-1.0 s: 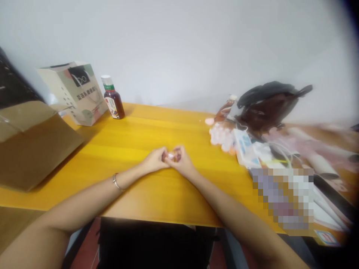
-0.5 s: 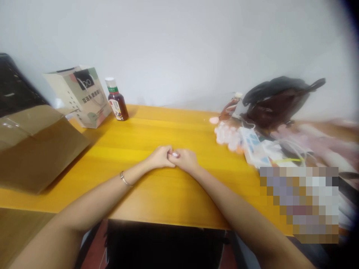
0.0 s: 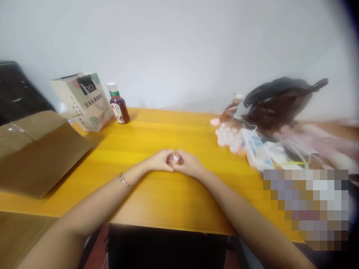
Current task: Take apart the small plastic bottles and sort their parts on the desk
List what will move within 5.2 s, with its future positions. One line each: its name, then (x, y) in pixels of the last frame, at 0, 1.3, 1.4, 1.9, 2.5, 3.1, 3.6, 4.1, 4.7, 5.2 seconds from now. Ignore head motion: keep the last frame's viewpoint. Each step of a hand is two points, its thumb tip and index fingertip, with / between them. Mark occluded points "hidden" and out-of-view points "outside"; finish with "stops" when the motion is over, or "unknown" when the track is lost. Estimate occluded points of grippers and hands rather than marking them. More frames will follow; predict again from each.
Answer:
right hand: (173, 165)/(177, 161) (171, 161)/(182, 159) (171, 160)/(182, 159) (174, 161)/(178, 159) (169, 162)/(181, 160) (170, 169)/(175, 154) (171, 166)/(178, 148) (168, 164)/(178, 163) (169, 165)/(176, 163) (169, 165)/(170, 157)

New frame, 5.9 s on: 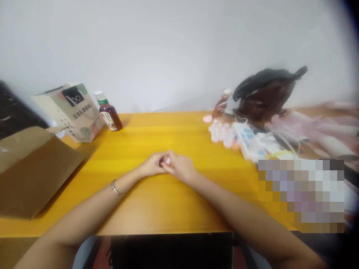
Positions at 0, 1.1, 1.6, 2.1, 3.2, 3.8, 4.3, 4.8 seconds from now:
clear plastic dome cap: (168, 161) hidden (188, 126) stops
round orange plastic lid: hidden (169, 165) (168, 165) hidden (170, 178) (171, 182) stops
small white plastic insert: (168, 161) (169, 161) (169, 161) (171, 163) (176, 153) (170, 154) (170, 156) (169, 158)
left hand: (169, 169)/(167, 163) (171, 170)/(167, 164) (171, 171)/(167, 164) (174, 174)/(168, 165) (174, 187)/(167, 174) (170, 156)/(172, 153) (170, 160)/(171, 155) (170, 161)/(172, 158)

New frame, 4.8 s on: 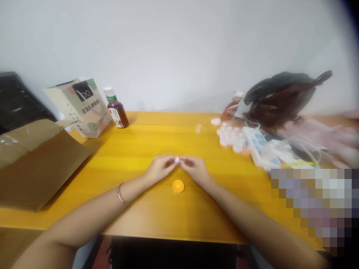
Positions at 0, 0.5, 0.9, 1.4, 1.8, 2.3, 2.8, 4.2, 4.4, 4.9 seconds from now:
right hand: (179, 161)/(176, 159) (180, 161)/(175, 161) (181, 162)/(178, 164) (182, 159)/(178, 162) (181, 157)/(180, 160) (188, 151)/(187, 153) (192, 149)/(190, 150) (177, 162)/(182, 160) (178, 162)/(181, 161) (180, 165)/(181, 164)

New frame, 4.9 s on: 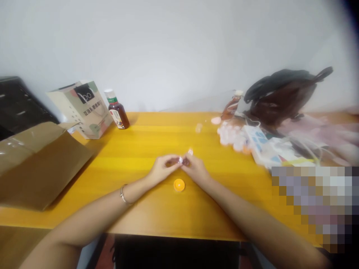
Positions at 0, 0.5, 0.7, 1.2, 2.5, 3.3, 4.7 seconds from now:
small white plastic insert: (181, 160) (179, 160) (179, 158) (178, 162) (178, 160) (175, 158) (211, 148)
right hand: (180, 164)/(181, 164) (180, 160)/(179, 161) (180, 160)/(180, 159) (179, 161)/(179, 163) (181, 162)/(183, 163) (190, 153)/(193, 155) (214, 145)/(214, 149)

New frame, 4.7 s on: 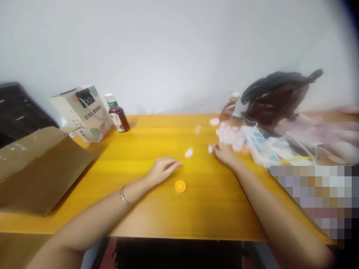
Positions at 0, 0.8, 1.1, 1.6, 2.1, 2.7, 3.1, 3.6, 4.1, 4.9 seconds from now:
round orange plastic lid: (180, 186) (180, 186) (180, 186) (181, 182) (182, 179) (175, 144) (181, 141) stops
left hand: (179, 165)/(180, 166) (179, 164)/(179, 169) (180, 173)/(183, 171) (182, 192)/(184, 179) (183, 187)/(181, 177) (176, 147)/(175, 143) (180, 145)/(179, 138) (174, 165)/(176, 163) (181, 178)/(181, 176) (180, 180)/(179, 178)
right hand: (214, 146)/(214, 150) (211, 153)/(213, 152) (208, 152)/(211, 151) (189, 175)/(191, 168) (184, 186)/(185, 178) (185, 183)/(183, 177) stops

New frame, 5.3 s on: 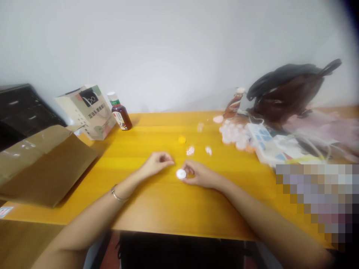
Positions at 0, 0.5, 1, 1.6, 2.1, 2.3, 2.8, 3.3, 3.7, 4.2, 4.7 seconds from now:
tiny white plastic piece: (170, 161) (158, 156) stops
left hand: (172, 163)/(170, 163) (158, 155)/(158, 156) (179, 172)/(180, 170) (184, 174)/(184, 173) (176, 165)/(176, 164) (162, 154)/(160, 155) (163, 157)/(160, 158) (179, 172)/(181, 172) (179, 170)/(178, 170) (177, 171)/(177, 171) (180, 172)/(177, 170)

